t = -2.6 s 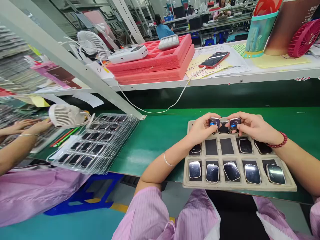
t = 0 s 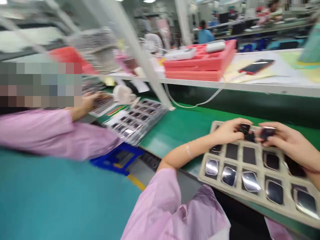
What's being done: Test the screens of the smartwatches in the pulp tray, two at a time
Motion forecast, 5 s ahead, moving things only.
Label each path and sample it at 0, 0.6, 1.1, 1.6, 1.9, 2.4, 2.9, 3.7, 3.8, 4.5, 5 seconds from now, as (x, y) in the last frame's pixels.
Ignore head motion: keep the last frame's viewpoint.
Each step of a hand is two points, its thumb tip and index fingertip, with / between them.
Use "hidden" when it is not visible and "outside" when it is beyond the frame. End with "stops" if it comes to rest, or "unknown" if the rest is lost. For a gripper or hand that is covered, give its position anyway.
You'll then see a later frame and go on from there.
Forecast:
square smartwatch with rose-gold case: (267, 133) (268, 136) (268, 136) (268, 135) (268, 134) (270, 136) (268, 137) (275, 140) (276, 139) (274, 136) (271, 137)
left hand: (246, 138)/(255, 126) (250, 137)/(253, 126) (250, 136)/(252, 126) (246, 138)/(253, 126) (242, 139)/(253, 124) (251, 136)/(254, 124) (253, 136)/(252, 126) (254, 126)/(250, 131) (253, 125)/(251, 130) (254, 137)/(252, 128) (252, 138)/(251, 129)
right hand: (267, 141)/(262, 129) (264, 143)/(257, 130) (264, 142)/(257, 131) (266, 142)/(259, 128) (265, 142)/(259, 127) (265, 143)/(259, 131) (264, 144)/(257, 132) (269, 137)/(262, 139) (269, 138)/(263, 139) (266, 141)/(263, 133) (265, 144)/(260, 131)

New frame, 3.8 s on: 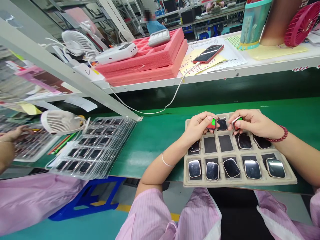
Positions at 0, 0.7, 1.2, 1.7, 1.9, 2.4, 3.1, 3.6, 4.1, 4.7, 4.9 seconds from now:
square smartwatch with rose-gold case: (211, 123) (212, 122) (212, 122) (213, 121) (214, 121) (214, 122) (214, 120) (211, 121) (211, 120) (210, 117) (213, 114)
square smartwatch with rose-gold case: (238, 123) (236, 120) (234, 121) (234, 122) (235, 123) (235, 122) (234, 120) (233, 121) (232, 121) (235, 115) (242, 106)
left hand: (216, 116)/(217, 119) (220, 126)/(218, 118) (220, 127)/(217, 118) (216, 129)/(218, 117) (217, 125)/(219, 116) (219, 128)/(221, 116) (218, 128)/(221, 112) (218, 125)/(217, 116) (217, 125)/(217, 116) (219, 127)/(215, 108) (211, 112)/(218, 112)
right hand: (231, 124)/(229, 125) (230, 128)/(228, 119) (231, 130)/(225, 118) (230, 128)/(224, 120) (230, 127)/(226, 122) (230, 128)/(227, 122) (231, 128)/(225, 118) (231, 127)/(223, 117) (231, 128)/(223, 117) (233, 125)/(226, 106) (245, 99)/(229, 112)

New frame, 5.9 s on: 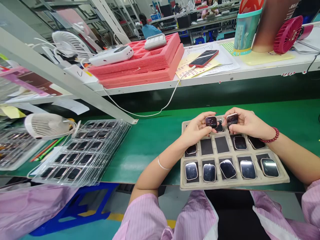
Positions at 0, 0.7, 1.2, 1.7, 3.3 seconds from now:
square smartwatch with rose-gold case: (211, 122) (210, 123) (210, 123) (209, 124) (197, 188)
left hand: (215, 128)/(215, 115) (214, 128)/(216, 115) (215, 128)/(216, 118) (215, 126)/(215, 119) (184, 200)/(223, 192)
right hand: (227, 129)/(226, 120) (227, 130)/(225, 121) (226, 130)/(223, 121) (225, 129)/(222, 122) (231, 116)/(221, 116)

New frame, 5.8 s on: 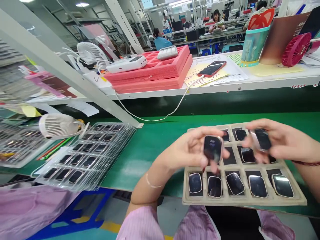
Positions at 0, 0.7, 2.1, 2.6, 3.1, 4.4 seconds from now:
square smartwatch with rose-gold case: (213, 149) (219, 136) (224, 141) (224, 139) (220, 135) (226, 137)
left hand: (206, 169)/(219, 137) (226, 143)/(224, 133) (227, 146)/(225, 131) (227, 146)/(225, 133) (224, 141)/(223, 128) (225, 140)/(225, 126)

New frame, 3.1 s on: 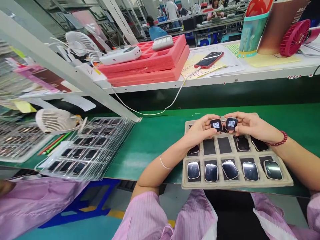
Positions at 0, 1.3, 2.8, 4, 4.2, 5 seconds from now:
square smartwatch with rose-gold case: (216, 125) (219, 127) (213, 125) hidden hidden (210, 147)
square smartwatch with rose-gold case: (231, 124) (232, 125) (233, 127) (226, 143) (224, 145) (224, 145)
square smartwatch with dark screen: (242, 145) (242, 145) (242, 145) (245, 142) (242, 127) (238, 120)
square smartwatch with dark screen: (259, 145) (259, 145) (259, 145) (267, 141) (263, 124) (253, 121)
left hand: (220, 131)/(219, 119) (220, 129)/(221, 117) (219, 130)/(218, 117) (250, 148)/(247, 141) (247, 131)/(246, 128) (244, 120)/(239, 112)
right hand: (231, 129)/(224, 118) (238, 129)/(226, 121) (231, 132)/(222, 124) (262, 143)/(268, 140) (258, 126)/(257, 122) (257, 123)/(245, 115)

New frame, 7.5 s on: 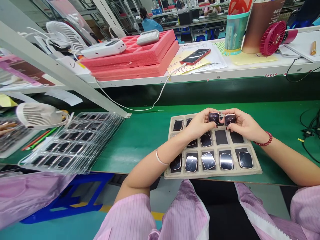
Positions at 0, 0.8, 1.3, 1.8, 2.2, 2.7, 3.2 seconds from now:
left hand: (217, 125)/(219, 115) (217, 118)/(219, 116) (218, 116)/(220, 115) (217, 122)/(220, 113) (221, 121)/(221, 118) (226, 119)/(223, 117) (218, 125)/(220, 116)
right hand: (226, 125)/(221, 114) (228, 122)/(222, 117) (230, 116)/(224, 115) (228, 124)/(222, 115) (226, 122)/(221, 118) (225, 120)/(219, 117) (229, 125)/(221, 114)

